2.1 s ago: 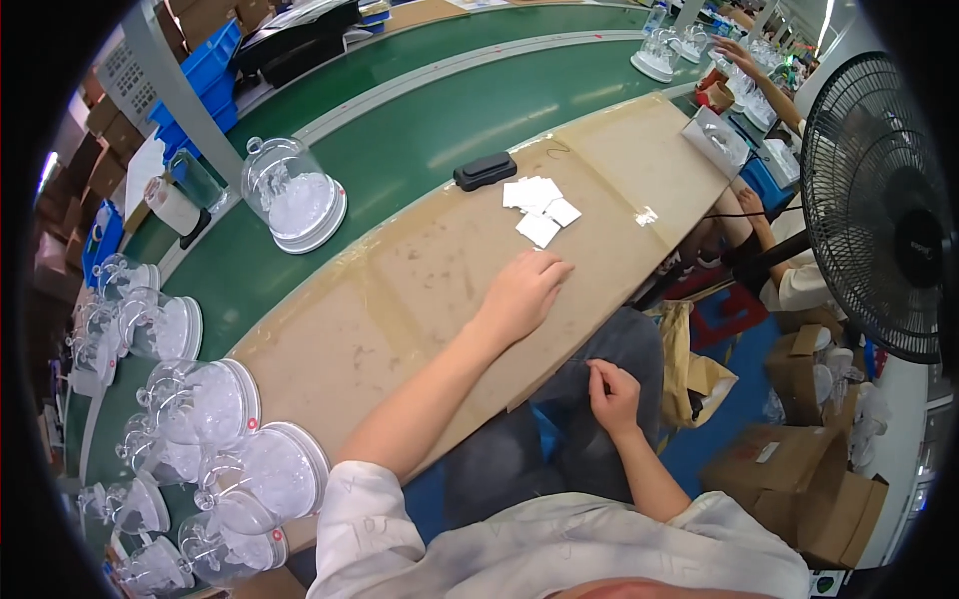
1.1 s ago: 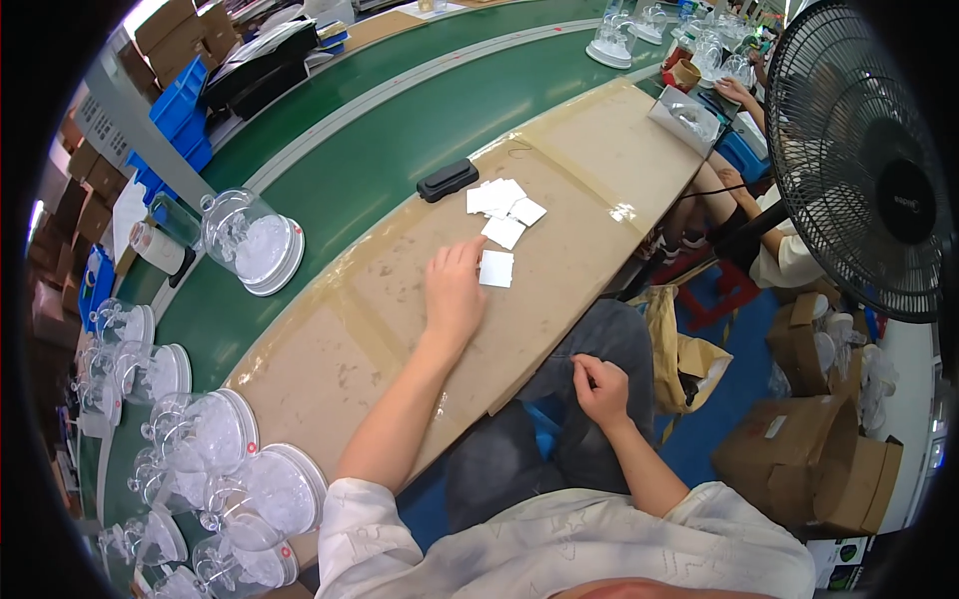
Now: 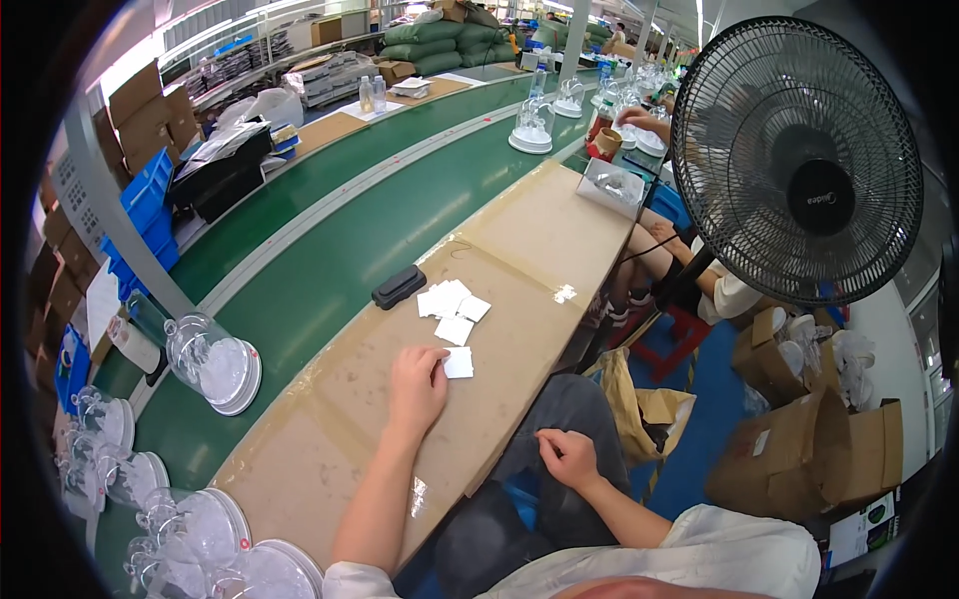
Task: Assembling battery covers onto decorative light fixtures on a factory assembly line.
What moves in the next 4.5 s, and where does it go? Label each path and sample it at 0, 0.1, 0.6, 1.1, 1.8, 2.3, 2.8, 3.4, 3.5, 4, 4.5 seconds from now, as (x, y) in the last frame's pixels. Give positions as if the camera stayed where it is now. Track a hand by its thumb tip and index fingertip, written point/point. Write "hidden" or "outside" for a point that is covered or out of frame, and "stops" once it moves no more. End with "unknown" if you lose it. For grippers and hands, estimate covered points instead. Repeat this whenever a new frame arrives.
white square battery cover: (458, 362) (459, 363) (459, 361) (458, 360) (457, 360) (467, 368) (474, 364) (476, 365) (477, 365) (481, 369) (486, 360)
left hand: (438, 366)/(444, 356) (440, 366)/(445, 356) (438, 367)/(443, 356) (438, 368)/(443, 353) (436, 366)/(440, 348) (441, 370)/(445, 354) (457, 378)/(454, 369) (464, 379)/(463, 371) (468, 383)/(468, 374) stops

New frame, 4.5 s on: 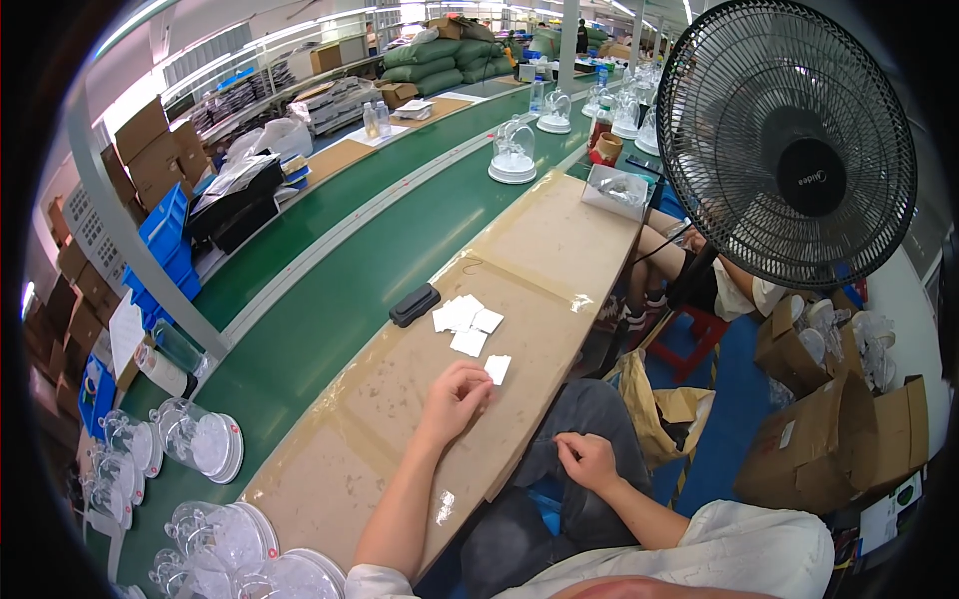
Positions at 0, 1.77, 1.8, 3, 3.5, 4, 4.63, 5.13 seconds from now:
left hand: (487, 387)/(488, 384) (493, 392)/(492, 384) (492, 391)/(491, 384) (493, 390)/(493, 380) (485, 382)/(486, 373) (481, 377)/(480, 371) (488, 384)/(488, 375) (479, 375)/(477, 368)

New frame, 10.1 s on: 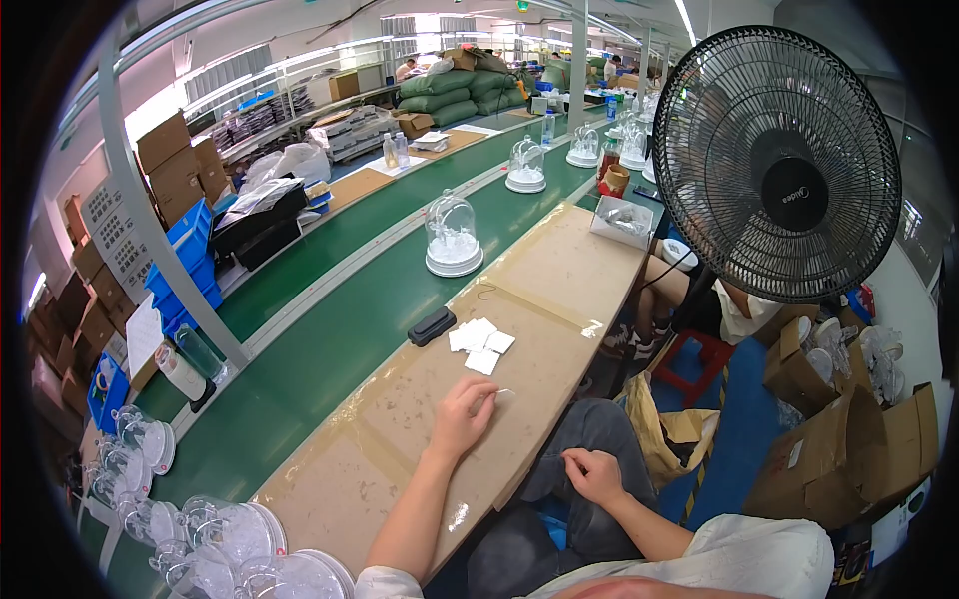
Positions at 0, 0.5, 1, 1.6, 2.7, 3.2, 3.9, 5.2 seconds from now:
white square battery cover: (503, 394) (498, 389) (547, 432) (488, 414) (486, 316) (375, 243) (465, 201) (422, 226)
clear dome light with white base: (453, 237) (453, 237) (453, 237) (460, 215) (335, 247) (300, 261) (339, 233) (329, 235)
left hand: (491, 396)/(493, 386) (492, 398)/(494, 387) (538, 425)/(543, 401) (454, 265)/(403, 238) (310, 266)/(313, 264) (251, 309)/(285, 271) (293, 283)/(329, 249) (283, 281)/(312, 251)
right hand: (568, 459)/(566, 456) (568, 461)/(566, 458) (560, 446)/(558, 430) (494, 418)/(493, 412) (489, 330)/(486, 331) (387, 244)/(384, 246) (478, 210)/(470, 200) (433, 245)/(434, 212)

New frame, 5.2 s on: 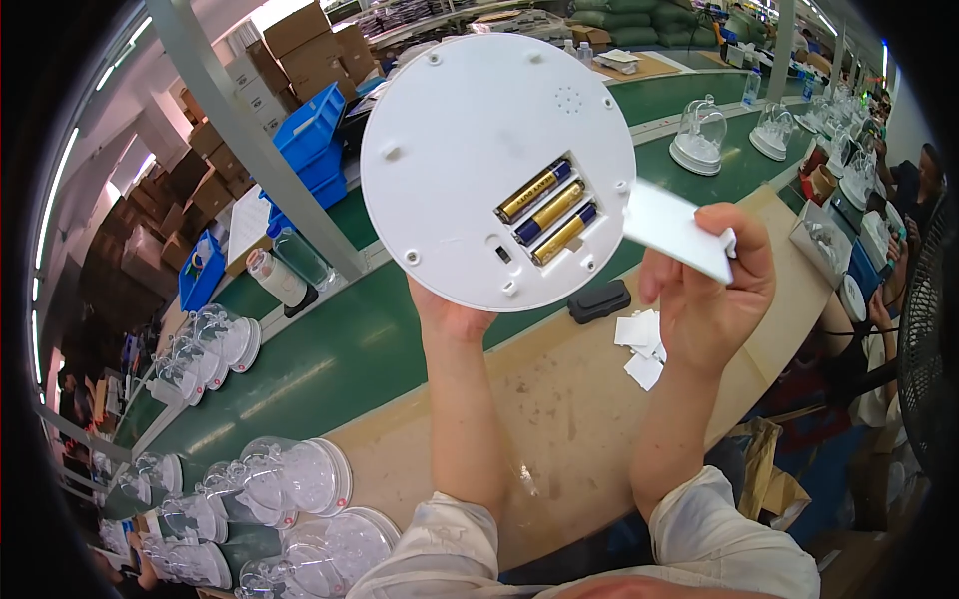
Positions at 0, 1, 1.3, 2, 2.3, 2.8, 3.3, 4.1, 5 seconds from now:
white square battery cover: (677, 232) (638, 240) (617, 212) (570, 235) (567, 245) (550, 241) (549, 247) hidden hidden
clear dome light with white base: (498, 172) (440, 157) (443, 158) (464, 197) (463, 207) (457, 204) (469, 199) (447, 232) (472, 260)
left hand: (414, 216)/(466, 179) (373, 218)/(430, 158) (374, 227)/(425, 170) (375, 255)/(422, 188) (347, 254)/(395, 182) (354, 263)/(411, 194) (389, 260)/(441, 201) (462, 214)/(376, 202) (626, 314)/(636, 279)
right hand: (689, 278)/(702, 213) (663, 254)/(648, 191) (652, 222)/(647, 209) (611, 232)/(608, 245) (610, 241)/(605, 253) (589, 241)/(586, 228) (573, 253)/(573, 207) (729, 188)/(703, 168) (813, 216)/(786, 180)

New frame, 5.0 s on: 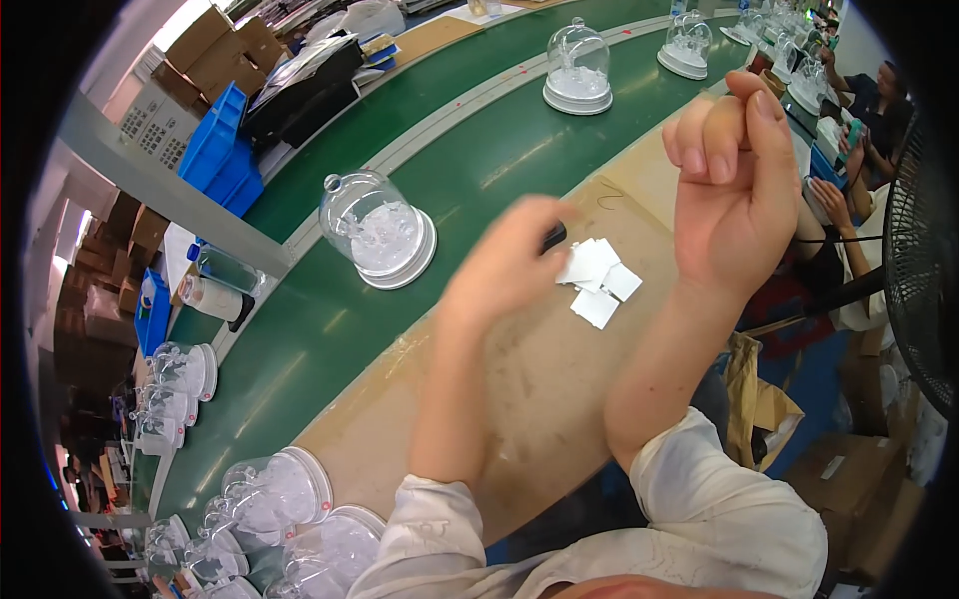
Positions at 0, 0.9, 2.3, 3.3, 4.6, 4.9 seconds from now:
white square battery cover: hidden (590, 271) (587, 226) (563, 232) (600, 207) (597, 189)
left hand: (562, 251)/(567, 210) (571, 278)/(592, 258) (620, 295)/(589, 257) (565, 269)/(576, 266) (586, 257)/(592, 236) (570, 226)/(568, 197)
right hand: (772, 113)/(727, 69) (738, 104)/(697, 76) (589, 141)/(560, 137) (549, 150)/(517, 148) (668, 125)/(621, 106) (673, 132)/(642, 100)

